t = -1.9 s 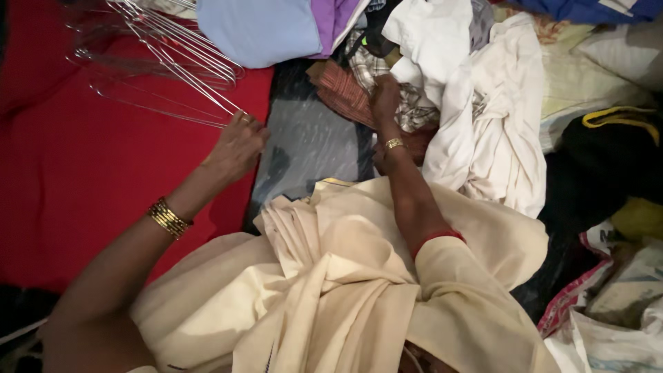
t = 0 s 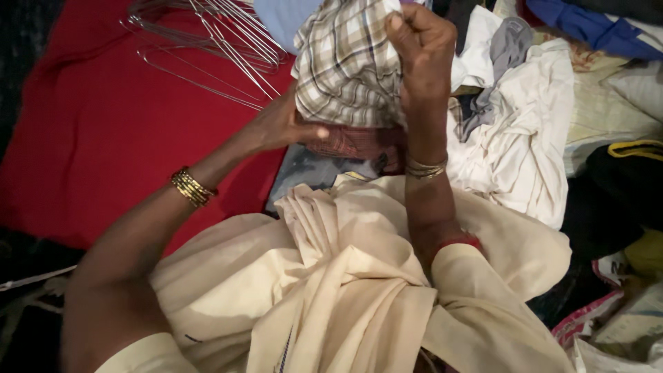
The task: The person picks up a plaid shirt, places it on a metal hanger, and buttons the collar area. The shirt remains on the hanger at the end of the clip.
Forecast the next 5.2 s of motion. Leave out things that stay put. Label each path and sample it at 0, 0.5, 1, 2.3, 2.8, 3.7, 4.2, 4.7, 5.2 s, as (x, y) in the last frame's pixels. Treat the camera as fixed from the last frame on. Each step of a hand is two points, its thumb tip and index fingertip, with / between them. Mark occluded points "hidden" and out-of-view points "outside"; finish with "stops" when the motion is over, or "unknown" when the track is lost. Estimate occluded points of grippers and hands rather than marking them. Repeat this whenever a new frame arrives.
brown and white plaid shirt: (350, 64) (345, 60) (283, 68) (184, 108) (212, 138) (204, 162) (194, 151) (184, 137) (183, 142)
left hand: (325, 135)/(311, 70) (274, 52)/(272, 26) (103, 8)/(91, 3) (15, 39)/(23, 44) (77, 129)/(65, 123) (136, 182)/(137, 173) (36, 172)/(36, 164) (72, 174)/(75, 160) (80, 193)/(82, 176)

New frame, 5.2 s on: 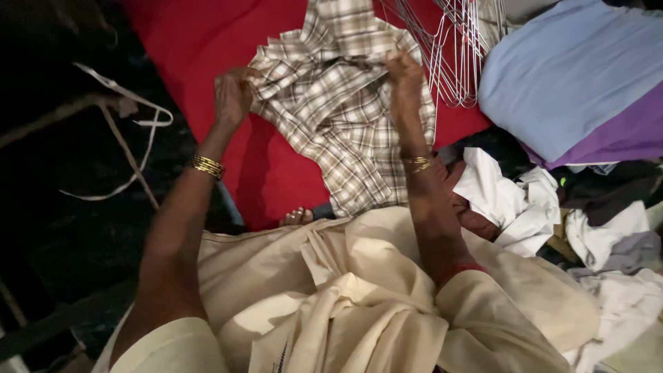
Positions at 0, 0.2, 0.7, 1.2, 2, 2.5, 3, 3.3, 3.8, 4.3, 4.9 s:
brown and white plaid shirt: (342, 109) (348, 105) (361, 118) (350, 120) (353, 117) (353, 119) (347, 120) (341, 113) (323, 98) (311, 108) (329, 112)
left hand: (243, 83)/(257, 74) (238, 82)/(249, 73) (263, 51)/(259, 62) (287, 76)/(285, 69) (283, 62)/(287, 58) (285, 55)/(287, 44) (272, 65)/(264, 56) (263, 66)/(257, 67) (219, 33)/(208, 27) (217, 37)/(210, 38) (255, 64)/(249, 63)
right hand: (388, 58)/(387, 51) (436, 68)/(434, 68) (446, 109)/(462, 76) (408, 117)/(408, 102) (432, 110)/(436, 94) (439, 104)/(443, 97) (431, 102)/(432, 101) (410, 99)/(415, 92) (376, 97)/(382, 90) (328, 127)/(331, 126) (403, 99)/(410, 94)

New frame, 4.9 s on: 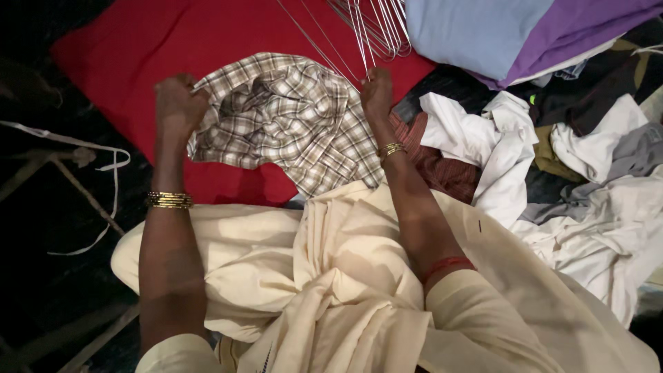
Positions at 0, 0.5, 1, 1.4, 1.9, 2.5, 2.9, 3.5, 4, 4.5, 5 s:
brown and white plaid shirt: (290, 119) (293, 120) (293, 120) (296, 120) (297, 120) (285, 118) (282, 118) (276, 123) stops
metal wire hanger: hidden hidden (365, 31) (374, 32) (334, 47) (318, 79) (278, 85) (254, 80) (252, 86) (241, 90) (230, 82)
left hand: (200, 94)/(194, 95) (210, 93)/(205, 89) (206, 87)/(199, 84) (209, 84)/(204, 81) (204, 82)/(200, 80) (183, 65)/(182, 69) (197, 69)/(197, 70) (222, 76)/(213, 74) (218, 74)/(216, 75) (223, 75)/(226, 68) (213, 68)/(218, 61)
right hand: (365, 81)/(369, 74) (373, 85)/(370, 84) (394, 70)/(389, 71) (405, 77)/(401, 75) (402, 75)/(397, 76) (406, 77)/(401, 72) (364, 86)/(357, 83) (337, 78)/(330, 77) (339, 83)/(330, 87) (327, 83)/(320, 86) (328, 92)/(329, 88)

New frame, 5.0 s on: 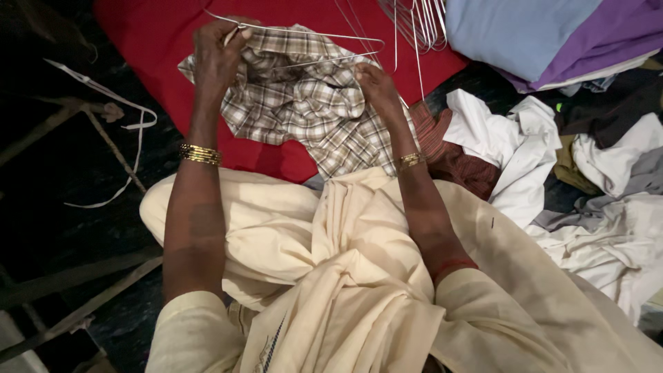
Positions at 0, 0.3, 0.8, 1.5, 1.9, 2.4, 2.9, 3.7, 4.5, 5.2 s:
metal wire hanger: (264, 48) (270, 46) (272, 44) (280, 50) (279, 57) (267, 48) (263, 66) (289, 48) (284, 53) (290, 54)
left hand: (249, 30)/(255, 23) (254, 30)/(259, 24) (246, 31)/(266, 21) (280, 50)/(298, 35) (269, 38)/(279, 18) (248, 26)/outside (271, 16)/(285, 5) (289, 30)/(291, 19) (279, 39)/(275, 28) (332, 72)/(326, 71)
right hand: (359, 72)/(358, 68) (360, 76)/(361, 67) (383, 68)/(382, 60) (386, 67)/(391, 57) (363, 68)/(372, 55) (348, 86)/(350, 54) (361, 85)/(349, 56) (364, 72)/(353, 46) (350, 94)/(355, 78) (346, 97)/(347, 85)

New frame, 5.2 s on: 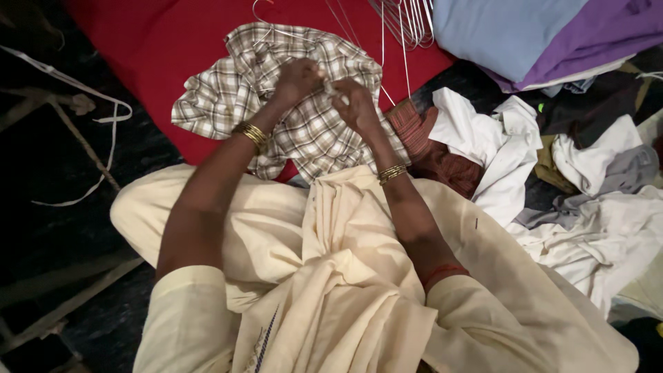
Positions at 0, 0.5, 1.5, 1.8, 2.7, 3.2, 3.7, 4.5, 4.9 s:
left hand: (320, 73)/(314, 72) (316, 88)/(313, 80) (241, 71)/(225, 57) (257, 70)/(260, 57) (266, 85)/(263, 65) (299, 99)/(296, 91) (308, 99)/(309, 97) (311, 96)/(297, 113) (311, 100)/(307, 102)
right hand: (335, 100)/(336, 87) (361, 93)/(367, 86) (346, 85)/(361, 63) (334, 87)/(337, 75) (335, 93)/(343, 70) (326, 107)/(340, 106) (323, 115)/(325, 112) (320, 112)/(329, 114) (320, 108)/(320, 103)

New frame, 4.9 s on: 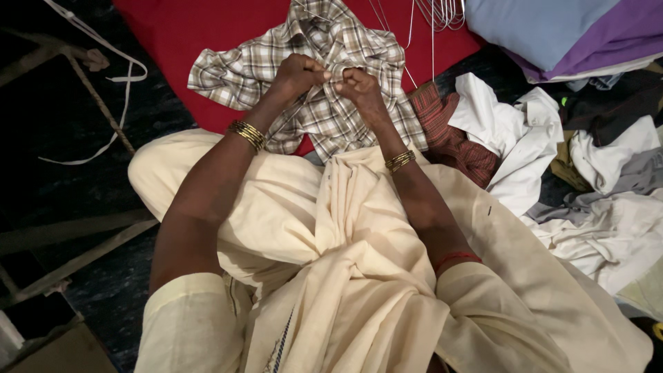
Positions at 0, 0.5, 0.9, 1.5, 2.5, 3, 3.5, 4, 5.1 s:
left hand: (329, 76)/(323, 78) (328, 71)/(324, 73) (315, 73)/(310, 65) (318, 76)/(324, 68) (326, 80)/(323, 79) (329, 80)/(326, 77) (326, 79)/(325, 72) (323, 80)/(325, 74) (319, 75)/(323, 72)
right hand: (337, 86)/(338, 80) (337, 79)/(335, 76) (340, 80)/(339, 74) (337, 81)/(335, 76) (336, 80)/(336, 72) (342, 73)/(340, 71) (343, 72)/(345, 69) (333, 79)/(336, 72) (325, 85)/(332, 76)

